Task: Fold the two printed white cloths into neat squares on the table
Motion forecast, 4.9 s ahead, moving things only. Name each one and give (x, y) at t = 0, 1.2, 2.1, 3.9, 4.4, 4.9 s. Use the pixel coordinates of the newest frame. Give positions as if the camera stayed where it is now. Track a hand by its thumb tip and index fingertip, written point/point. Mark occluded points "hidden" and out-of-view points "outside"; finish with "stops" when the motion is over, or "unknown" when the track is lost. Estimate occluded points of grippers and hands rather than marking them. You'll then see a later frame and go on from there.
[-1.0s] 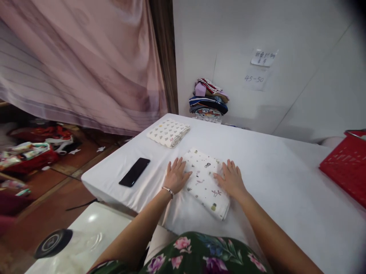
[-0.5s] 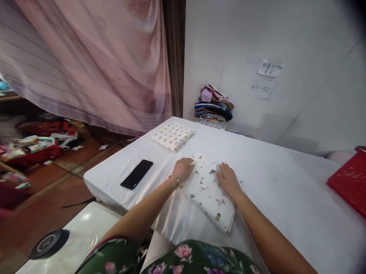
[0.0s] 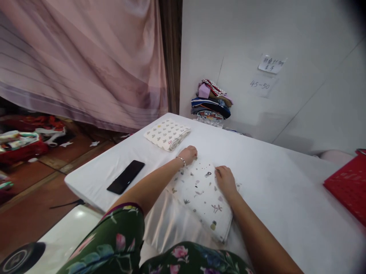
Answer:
white cloth with small plant and animal prints: (202, 194) (206, 195) (201, 191) (207, 168) stops
left hand: (195, 156)/(197, 157) (206, 171)/(206, 161) (183, 163)/(181, 160) (191, 176)/(188, 167) (193, 196)/(194, 183) (187, 195)/(190, 185)
right hand: (217, 171)/(214, 170) (219, 169)/(216, 171) (214, 177)/(215, 168) (228, 175)/(229, 173) stops

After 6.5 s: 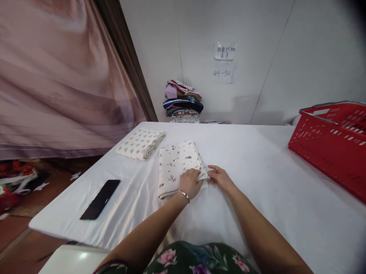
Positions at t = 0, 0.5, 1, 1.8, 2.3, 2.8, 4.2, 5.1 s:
left hand: (201, 179)/(201, 174) (199, 172)/(200, 174) (199, 171)/(197, 173) (192, 173)/(196, 166) (190, 171)/(194, 164) (195, 178)/(199, 172) (199, 173)/(197, 178) (200, 175)/(197, 177)
right hand: (208, 173)/(207, 166) (207, 174)/(207, 165) (206, 174)/(206, 165) (206, 174)/(208, 165) (202, 180)/(203, 169) (204, 179)/(205, 167) (203, 174)/(206, 166) (202, 177)/(204, 164)

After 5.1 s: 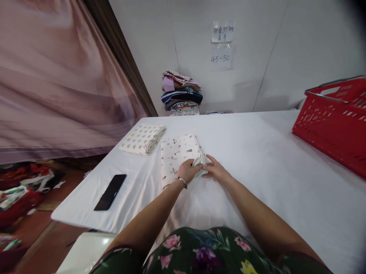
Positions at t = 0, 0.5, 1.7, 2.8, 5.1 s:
left hand: (200, 166)/(198, 168) (198, 165)/(197, 168) (199, 165)/(198, 170) (201, 175)/(205, 169) (192, 137)/(191, 133)

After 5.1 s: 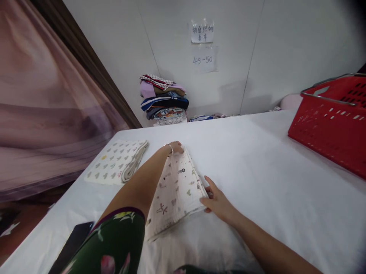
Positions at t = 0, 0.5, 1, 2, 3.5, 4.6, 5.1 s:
left hand: (182, 152)/(180, 146) (168, 183)/(164, 171) (164, 174)/(159, 165) (168, 169)/(160, 162) (185, 166)/(188, 165) (160, 232)/(161, 222) (158, 231)/(161, 225)
right hand: (202, 199)/(205, 178) (203, 200)/(205, 178) (192, 192)/(193, 172) (173, 161)/(179, 150) (191, 166)/(193, 168) (204, 188)/(206, 190) (202, 197)/(206, 198)

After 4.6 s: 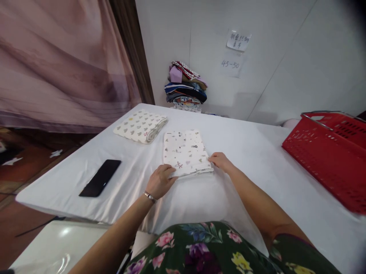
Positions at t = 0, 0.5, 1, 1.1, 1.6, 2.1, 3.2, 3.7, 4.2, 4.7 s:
white cloth with small plant and animal prints: (186, 152) (186, 152) (185, 152) (186, 153) (186, 153) (186, 154) (186, 164) (186, 166) stops
left hand: (175, 176)/(176, 171) (174, 174)/(176, 173) (170, 171)/(169, 172) (168, 168)/(165, 167) (172, 164)/(165, 163) (170, 172)/(160, 162) (178, 174)/(175, 161) (183, 175)/(179, 163) (180, 167)/(175, 157) (179, 164)/(175, 155)
right hand: (209, 160)/(211, 161) (208, 164)/(211, 166) (210, 165)/(210, 163) (210, 165)/(209, 160) (208, 163)/(208, 157) (208, 167)/(212, 156) (205, 169)/(204, 155) (194, 165)/(195, 155) (197, 143)/(199, 144) (199, 141)/(200, 140)

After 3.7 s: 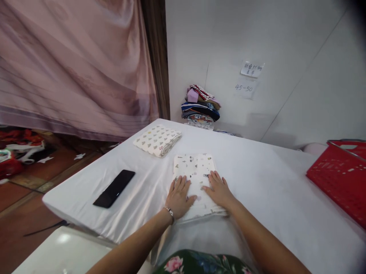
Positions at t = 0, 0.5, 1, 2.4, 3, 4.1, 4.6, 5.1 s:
white cloth with small plant and animal prints: (197, 185) (199, 187) (198, 187) (199, 186) (199, 187) (222, 194) stops
left hand: (194, 196)/(191, 182) (191, 185)/(187, 174) (191, 183)/(187, 172) (179, 185)/(173, 178) (184, 201)/(180, 194) (192, 174)/(188, 170) (195, 178)/(190, 176) (207, 160)/(205, 163)
right hand: (206, 185)/(208, 174) (210, 162)/(212, 163) (212, 159)/(213, 159) (221, 192)/(227, 181) (223, 199)/(227, 189) (251, 190)/(260, 181) (250, 179)/(260, 176) (248, 181)/(258, 176)

